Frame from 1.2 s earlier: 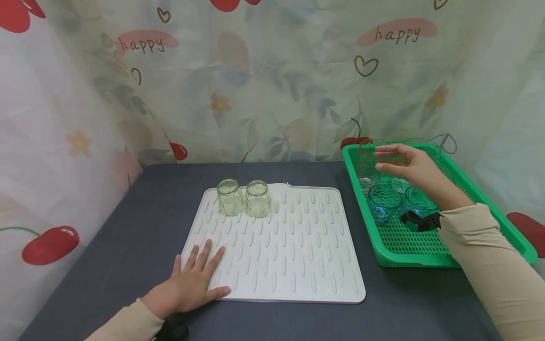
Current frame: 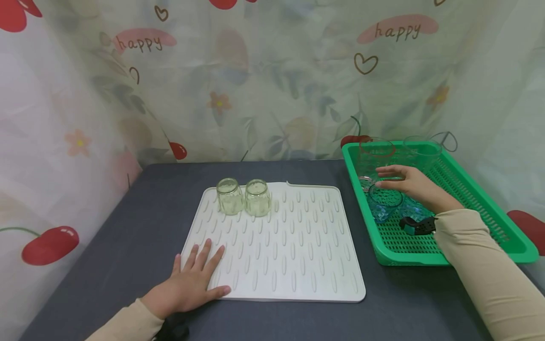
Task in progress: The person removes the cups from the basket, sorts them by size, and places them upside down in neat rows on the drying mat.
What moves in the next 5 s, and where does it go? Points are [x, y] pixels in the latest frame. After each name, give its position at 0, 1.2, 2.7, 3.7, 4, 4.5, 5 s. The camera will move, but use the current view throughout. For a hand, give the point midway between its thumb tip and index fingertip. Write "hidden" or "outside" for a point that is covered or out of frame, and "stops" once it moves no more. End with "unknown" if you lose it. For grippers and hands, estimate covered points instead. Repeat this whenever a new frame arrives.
small blue glass cup: [382, 202] [382, 204] [381, 184] [323, 209] [302, 229] [291, 244] [289, 245]
right hand: [371, 176] [371, 197] [377, 173] [322, 203] [302, 223] [288, 239] [287, 241]

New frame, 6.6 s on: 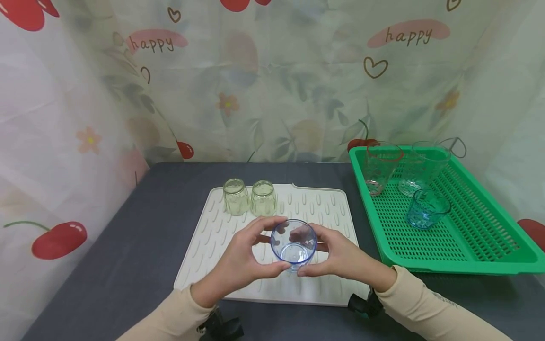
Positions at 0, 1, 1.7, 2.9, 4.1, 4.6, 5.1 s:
small blue glass cup: [294, 243] [293, 242] [301, 235] [297, 193] [296, 201] stops
left hand: [288, 238] [281, 238] [276, 238] [239, 242] [233, 261] unknown
right hand: [292, 247] [301, 246] [312, 223] [297, 183] [292, 190] [289, 190] [288, 192]

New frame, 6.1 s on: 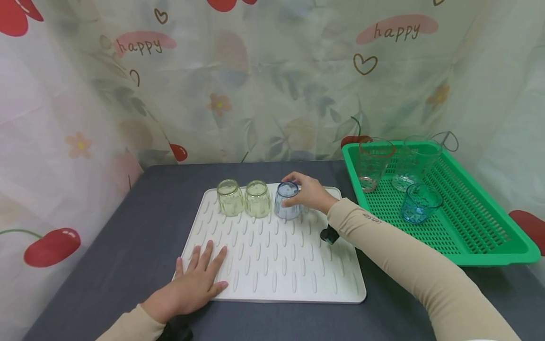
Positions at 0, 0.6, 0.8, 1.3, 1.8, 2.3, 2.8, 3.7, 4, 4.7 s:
right hand: [282, 192] [282, 193] [282, 192] [280, 192] [287, 176] [328, 150] [387, 151] [413, 183] [412, 190] [408, 190]

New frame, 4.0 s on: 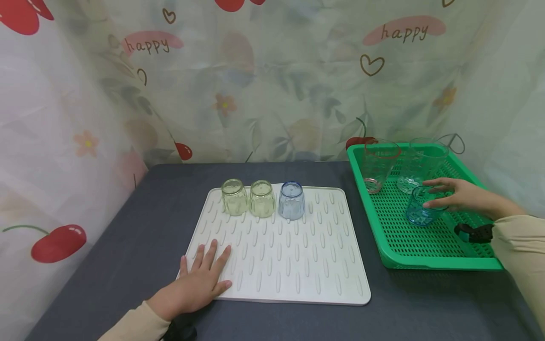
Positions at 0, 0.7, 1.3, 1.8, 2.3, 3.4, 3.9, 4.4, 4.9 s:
blue glass cup: [425, 206] [423, 202] [414, 181] [374, 185] [327, 218] [292, 252] [290, 248] stops
right hand: [418, 192] [414, 192] [408, 169] [372, 177] [322, 212] [289, 248] [290, 242] [289, 245] [289, 248]

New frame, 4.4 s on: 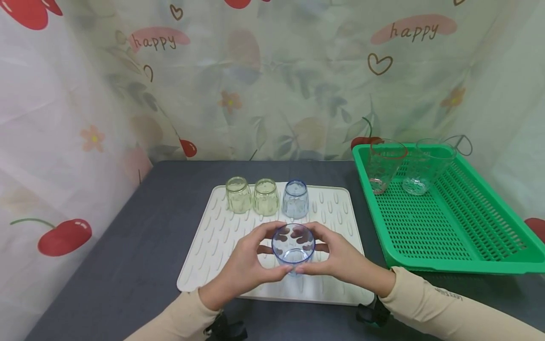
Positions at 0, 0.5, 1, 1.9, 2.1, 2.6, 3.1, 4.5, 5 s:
blue glass cup: [294, 247] [293, 245] [293, 242] [303, 237] [304, 239] [313, 229] [324, 201] stops
left hand: [289, 242] [288, 239] [287, 238] [286, 241] [287, 241] [280, 239] [257, 231] unknown
right hand: [293, 245] [293, 247] [296, 251] [312, 230] [314, 227] [317, 216] [326, 190] stops

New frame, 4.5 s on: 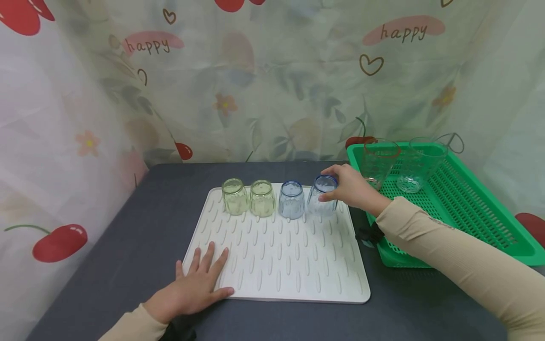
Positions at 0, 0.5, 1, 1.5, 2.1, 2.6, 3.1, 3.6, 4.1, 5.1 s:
right hand: [318, 186] [318, 188] [319, 191] [319, 192] [319, 192] [319, 187] [350, 140] [386, 128] [378, 143] [380, 149]

